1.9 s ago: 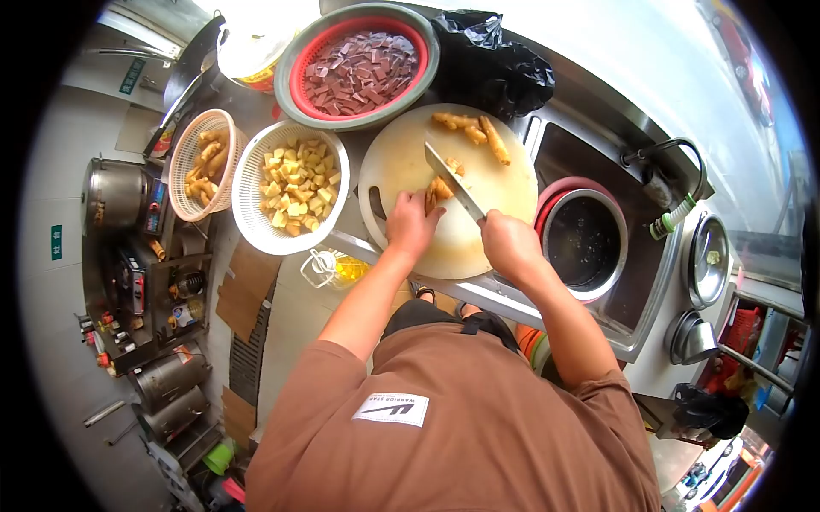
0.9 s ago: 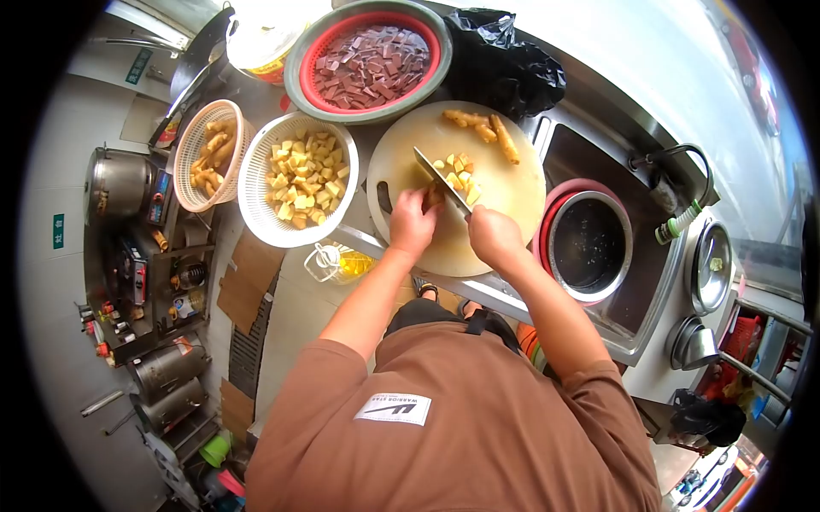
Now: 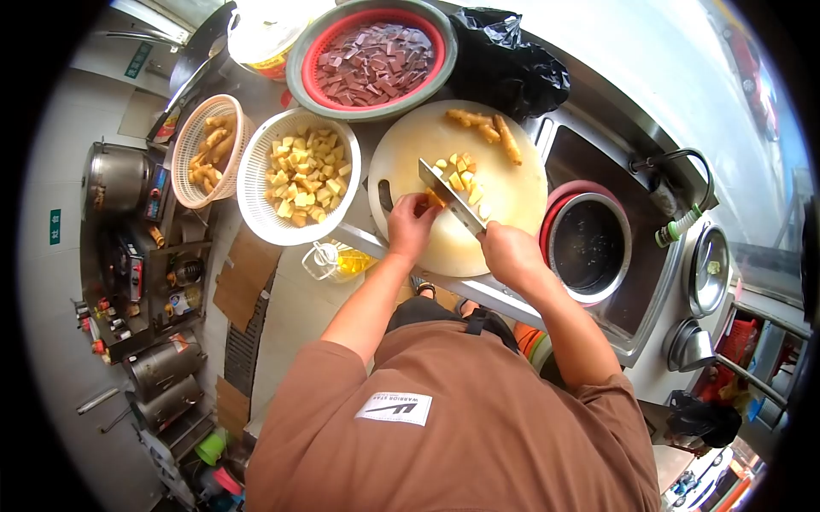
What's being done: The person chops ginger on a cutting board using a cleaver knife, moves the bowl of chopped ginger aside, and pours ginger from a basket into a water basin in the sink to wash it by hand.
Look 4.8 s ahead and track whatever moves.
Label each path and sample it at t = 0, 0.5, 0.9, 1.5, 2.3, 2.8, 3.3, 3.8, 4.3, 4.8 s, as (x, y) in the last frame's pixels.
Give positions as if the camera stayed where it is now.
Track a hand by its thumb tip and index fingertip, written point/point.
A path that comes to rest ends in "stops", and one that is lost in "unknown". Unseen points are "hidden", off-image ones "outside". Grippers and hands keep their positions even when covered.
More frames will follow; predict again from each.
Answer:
steel cleaver with wooden handle: (452, 197) (450, 189) (546, 242) (514, 234) (346, 165) (526, 196) (521, 214) (465, 186) (455, 185) (511, 206)
split ginger piece: (436, 198) (438, 194) (462, 181) (471, 183) (324, 145) hidden hidden hidden hidden hidden
knobbly ginger root: (473, 122) (473, 122) (473, 122) (473, 122) (473, 122) (476, 122) (446, 175) (450, 192) (453, 175) (460, 190)
left hand: (438, 207)/(427, 200) (437, 205)/(428, 192) (463, 190)/(453, 157) (482, 208)/(479, 168) (347, 150)/(330, 129) (455, 143)/(461, 123) (451, 196)/(436, 186) (434, 208)/(431, 203) (444, 200)/(449, 187) (445, 190)/(457, 169)
right hand: (483, 239)/(493, 242) (482, 231)/(493, 233) (542, 276)/(536, 284) (504, 261)/(498, 271) (353, 199)/(360, 218) (517, 237)/(511, 246) (523, 255)/(520, 269) (481, 238)/(486, 242) (478, 231)/(482, 232) (519, 252)/(520, 256)

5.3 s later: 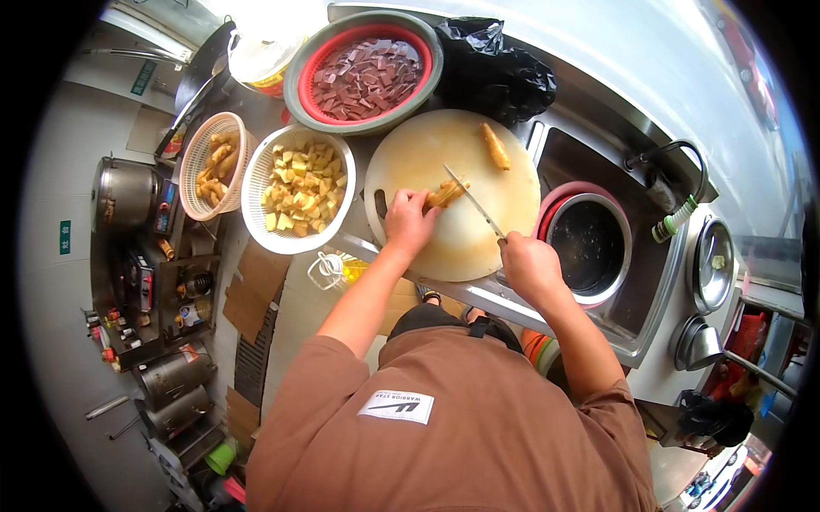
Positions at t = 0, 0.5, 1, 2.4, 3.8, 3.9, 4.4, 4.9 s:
steel cleaver with wooden handle: (474, 201) (465, 192) (446, 172) (436, 179) (440, 203) (403, 198) (512, 182) (539, 212)
knobbly ginger root: (445, 195) (442, 192) (439, 188) (434, 198) (428, 184) (388, 177) hidden hidden
long tapered ginger root: (496, 146) (496, 146) (496, 146) (496, 146) (496, 146) (496, 146) (496, 146) (454, 190)
left hand: (437, 211)/(426, 193) (442, 207)/(430, 191) (439, 203)/(428, 191) (423, 205)/(420, 200) (444, 190)/(433, 174) (403, 179)/(390, 164) (423, 152)/(429, 140) (444, 194)/(461, 184)
right hand: (505, 247)/(511, 251) (493, 232)/(501, 236) (478, 209)/(480, 211) (463, 213)/(475, 221) (435, 237)/(436, 250) (402, 233)/(407, 245) (504, 225)/(500, 235) (537, 249)/(533, 261)

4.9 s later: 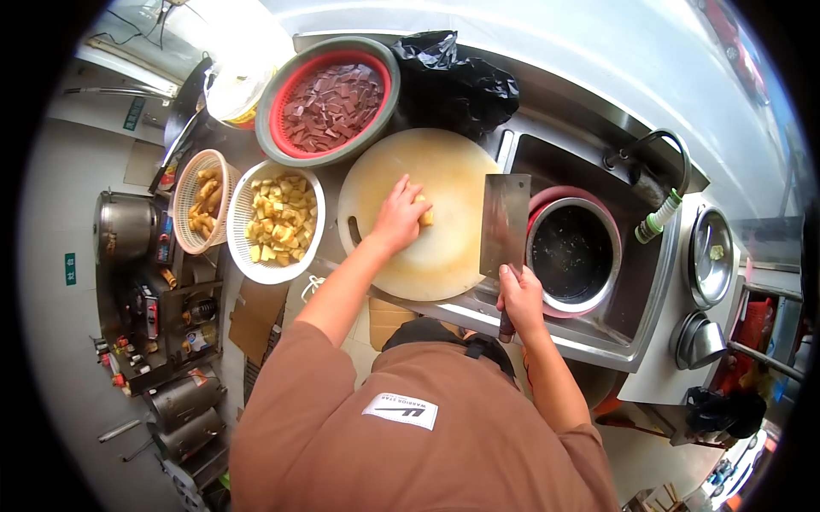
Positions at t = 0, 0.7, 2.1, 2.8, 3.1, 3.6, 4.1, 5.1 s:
steel cleaver with wooden handle: (505, 227) (402, 217) (422, 204) (414, 198) (406, 198) (410, 211) (458, 213) (344, 201)
long tapered ginger root: (423, 210) (403, 221) (405, 209) (405, 211) (401, 216) (400, 218) (409, 206) (254, 210)
left hand: (413, 215)/(429, 204) (368, 244)/(365, 231) (404, 229)/(397, 220) (405, 229)/(399, 225) (399, 230)/(397, 227) (397, 231)/(396, 227) (402, 218)/(394, 207) (260, 203)/(254, 196)
right hand: (504, 265)/(503, 277) (429, 259)/(435, 257) (452, 251)/(460, 253) (443, 238)/(454, 242) (435, 236)/(443, 237) (439, 250)/(451, 253) (472, 251)/(476, 263) (363, 241)/(369, 255)

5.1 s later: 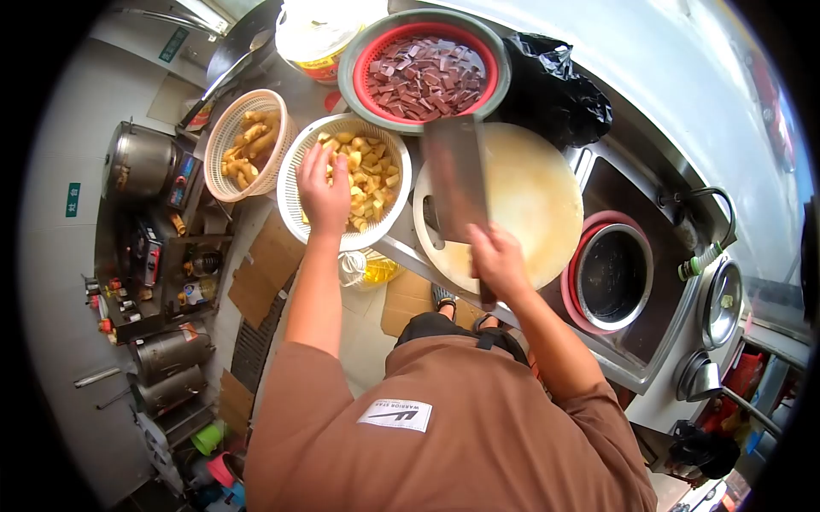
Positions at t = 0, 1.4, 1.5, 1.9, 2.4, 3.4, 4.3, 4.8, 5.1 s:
steel cleaver with wooden handle: (457, 180) (522, 173) (520, 167) (541, 154) (551, 165) (527, 208) (513, 216) stops
white colander of chopped ginger: (345, 182) (307, 429) (315, 470) outside outside hidden hidden hidden hidden
pink plastic basket: (249, 145) (249, 145) (249, 145) (249, 145) (249, 145) (249, 145) (311, 191) (643, 368) (656, 358)
left hand: (343, 158)/(334, 149) (353, 452)/(346, 444) (356, 478)/(349, 472) (363, 505)/(360, 501) (357, 509)/(358, 496) (237, 209)/(257, 215) (255, 281)/(255, 247) (580, 350)/(586, 345) (604, 342)/(611, 332)
right hand: (471, 227)/(472, 243) (522, 259)/(523, 238) (520, 259)/(523, 242) (520, 254)/(532, 235) (532, 251)/(541, 236) (519, 271)/(526, 252) (528, 322)/(539, 305) (678, 392)/(686, 379) (700, 359)/(703, 348)

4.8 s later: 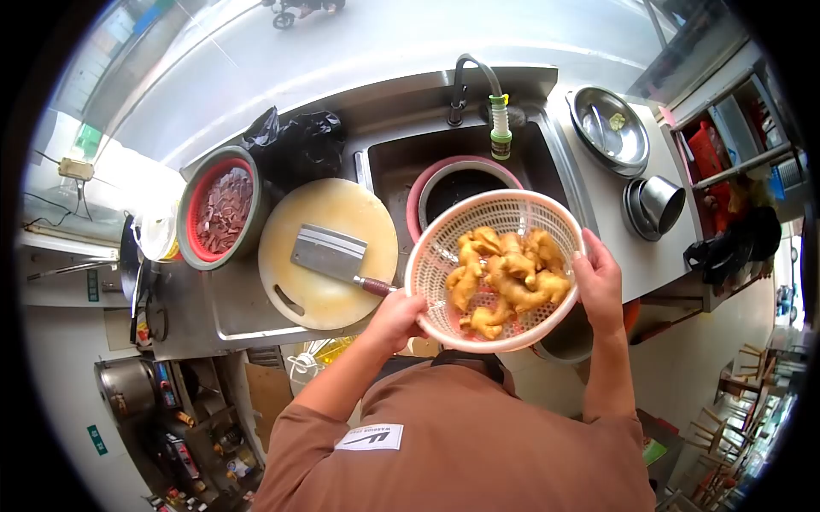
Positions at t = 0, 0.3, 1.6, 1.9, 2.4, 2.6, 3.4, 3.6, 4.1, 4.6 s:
pink plastic basket: (496, 271) (517, 248) (437, 231) (315, 246) (219, 337) (223, 325) (234, 302) stops
large branched ginger root: hidden hidden hidden hidden (451, 201) (449, 202) (457, 205) (475, 197) (473, 209) (474, 214)
left hand: (426, 307)/(436, 298) (456, 281)/(464, 266) (395, 271)/(394, 245) (261, 316)/(245, 290) (232, 383)/(232, 380) (227, 372)/(235, 368) (337, 276)/(338, 267) (441, 240)/(440, 236) (439, 189)/(452, 203) (438, 206)/(440, 217)
right hand: (575, 252)/(581, 230) (576, 199)/(579, 186) (559, 210)/(558, 195) (473, 207)/(473, 198) (464, 217)/(472, 193) (466, 219)/(469, 196) (470, 214)/(473, 203) (481, 203)/(488, 201) (481, 210)/(475, 212) (474, 224)/(480, 213)

